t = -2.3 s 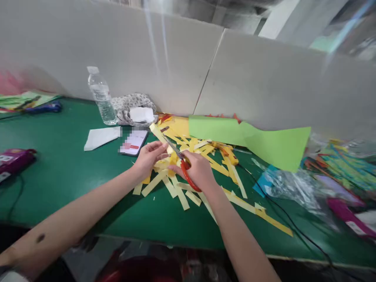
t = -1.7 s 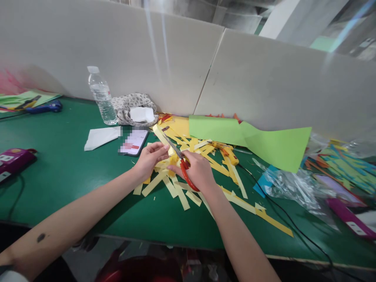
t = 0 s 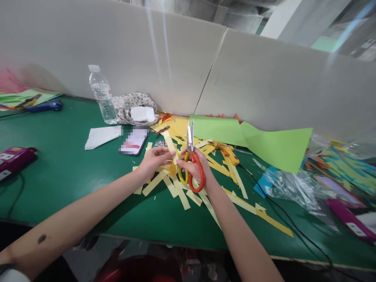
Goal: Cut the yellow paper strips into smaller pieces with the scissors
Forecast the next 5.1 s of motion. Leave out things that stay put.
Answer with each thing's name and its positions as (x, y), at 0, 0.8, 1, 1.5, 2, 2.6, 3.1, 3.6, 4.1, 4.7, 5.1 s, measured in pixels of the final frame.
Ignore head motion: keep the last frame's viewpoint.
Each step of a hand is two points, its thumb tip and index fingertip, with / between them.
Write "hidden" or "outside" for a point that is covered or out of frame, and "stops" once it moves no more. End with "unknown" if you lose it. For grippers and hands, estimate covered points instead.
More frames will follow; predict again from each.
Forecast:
red and yellow handled scissors: (191, 155) (189, 156) (196, 152) (205, 151) (208, 151) (213, 149) (215, 149) (215, 149) (215, 148) (211, 149) (198, 156)
pale yellow paper strip: (170, 145) (170, 153) (172, 148) (177, 141) (182, 150) (184, 150) (186, 152) (186, 152) (186, 152) (178, 162) (174, 177)
left hand: (175, 152)/(171, 153) (164, 140)/(164, 141) (161, 137)/(162, 140) (161, 136)/(163, 145) (176, 154)/(173, 153) (176, 155)/(174, 153) (176, 155)/(174, 155) (176, 154)/(173, 154) (176, 155)/(173, 153) (176, 157)/(176, 157) (179, 171)/(179, 170)
right hand: (177, 160)/(182, 154) (176, 164)/(182, 155) (183, 157)/(189, 151) (190, 148)/(196, 146) (193, 147)/(199, 146) (196, 148)/(205, 145) (199, 147)/(207, 145) (198, 148)/(206, 145) (199, 147)/(207, 144) (193, 153)/(202, 146) (183, 164)/(189, 154)

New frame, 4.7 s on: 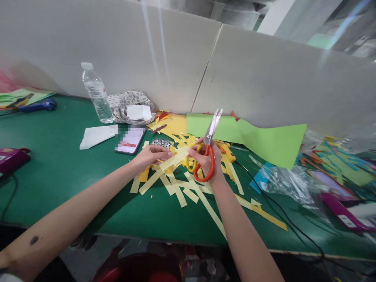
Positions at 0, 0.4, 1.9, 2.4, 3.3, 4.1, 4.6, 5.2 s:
red and yellow handled scissors: (206, 146) (194, 153) (176, 158) stops
pale yellow paper strip: (175, 160) (170, 174) (163, 153) (163, 153) (163, 152) (162, 155) stops
left hand: (172, 154)/(172, 154) (176, 168)/(175, 167) (163, 142)/(162, 143) (163, 142)/(163, 143) (163, 142)/(162, 143) (163, 141)/(162, 144) (165, 146)/(166, 147) (165, 146)/(166, 147)
right hand: (189, 150)/(198, 143) (179, 161)/(185, 151) (160, 167)/(173, 151) (159, 168)/(173, 154) (161, 167)/(174, 155) (163, 167)/(173, 152) (161, 170)/(173, 154) (161, 169)/(174, 156)

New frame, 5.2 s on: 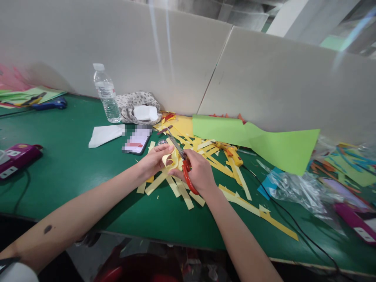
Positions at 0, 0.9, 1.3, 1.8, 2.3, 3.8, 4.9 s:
red and yellow handled scissors: (184, 160) (191, 157) (193, 154) (185, 158) stops
pale yellow paper strip: (167, 157) (175, 155) (176, 152) (174, 152) (173, 150) (173, 148) (175, 155)
left hand: (173, 148)/(174, 149) (175, 147)/(172, 148) (177, 151)/(174, 148) (172, 144)/(168, 143) (172, 145)/(169, 143) (172, 145)/(169, 144) (176, 149)/(174, 148)
right hand: (168, 171)/(181, 158) (180, 164)/(183, 154) (180, 162)/(185, 153) (171, 164)/(181, 151) (168, 167)/(180, 157) stops

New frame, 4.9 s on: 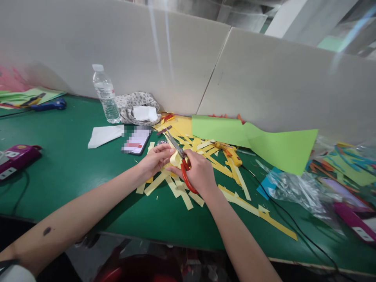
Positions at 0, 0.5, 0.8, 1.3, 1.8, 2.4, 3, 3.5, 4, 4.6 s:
red and yellow handled scissors: (183, 159) (189, 157) (193, 156) (193, 155) (192, 157) (184, 160) (185, 159) (184, 160) (189, 157) (183, 159)
pale yellow paper strip: (174, 155) (177, 156) (174, 152) (173, 148) (168, 138) (164, 134) stops
left hand: (175, 150)/(173, 148) (174, 149)/(170, 148) (171, 146)/(167, 144) (172, 146)/(169, 144) (173, 147)/(169, 146) (172, 147)/(168, 144) (173, 146)/(169, 144) (173, 148)/(169, 147) (171, 146)/(167, 144) (170, 145)/(166, 143)
right hand: (168, 168)/(182, 157) (174, 162)/(183, 157) (175, 163)/(184, 154) (178, 161)/(185, 154) (176, 160)/(185, 151) (169, 167)/(181, 157) (169, 167)/(182, 159) (171, 167)/(183, 159) (176, 161)/(186, 152) (169, 166)/(181, 159)

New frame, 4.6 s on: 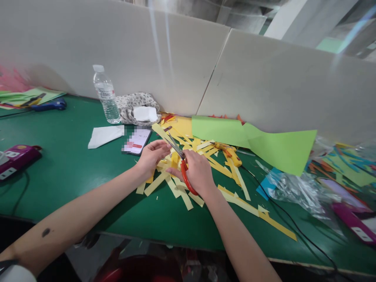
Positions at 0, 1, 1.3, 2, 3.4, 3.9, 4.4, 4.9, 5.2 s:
red and yellow handled scissors: (183, 160) (183, 161) (186, 158) (189, 156) (184, 160) (185, 160) (184, 160) (210, 150) (209, 151)
pale yellow paper strip: (163, 136) (162, 134) (164, 138) (171, 141) (161, 139) (159, 137) (162, 133) (172, 141) (175, 142)
left hand: (171, 145)/(167, 144) (170, 144)/(165, 143) (171, 145)/(166, 144) (175, 151)/(171, 148) (172, 146)/(169, 147) (172, 147)/(169, 147) (172, 146)/(168, 148) (177, 152)/(175, 155) (179, 154)/(177, 156)
right hand: (169, 166)/(181, 159) (169, 168)/(181, 160) (173, 163)/(183, 159) (181, 159)/(182, 157) (173, 162)/(182, 156) (173, 162)/(182, 159) (173, 163)/(183, 161) (203, 143)/(200, 146) (200, 145)/(200, 146)

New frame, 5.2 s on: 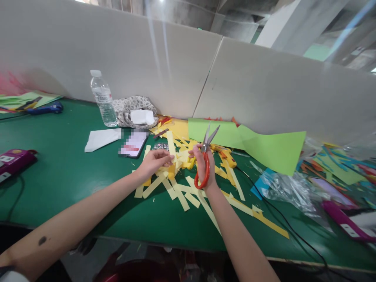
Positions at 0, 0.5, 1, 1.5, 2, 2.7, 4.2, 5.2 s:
red and yellow handled scissors: (204, 153) (213, 152) (197, 159) (203, 153) (196, 157) (197, 155) (196, 155) (206, 152)
golden yellow paper strip: hidden hidden (172, 163) (174, 163) (182, 169) (175, 163) (173, 155) (178, 154)
left hand: (175, 156)/(173, 158) (173, 160)/(170, 155) (173, 171)/(174, 162) (177, 169)/(182, 154) (176, 162)/(178, 161) (174, 154)/(171, 154) (168, 148)/(165, 149) (168, 147)/(167, 149)
right hand: (195, 147)/(196, 148) (212, 154)/(212, 149) (200, 158)/(199, 158) (190, 160)/(193, 153) (184, 168)/(186, 157) (181, 161)/(187, 154) (181, 163)/(189, 154) (190, 156)/(198, 149)

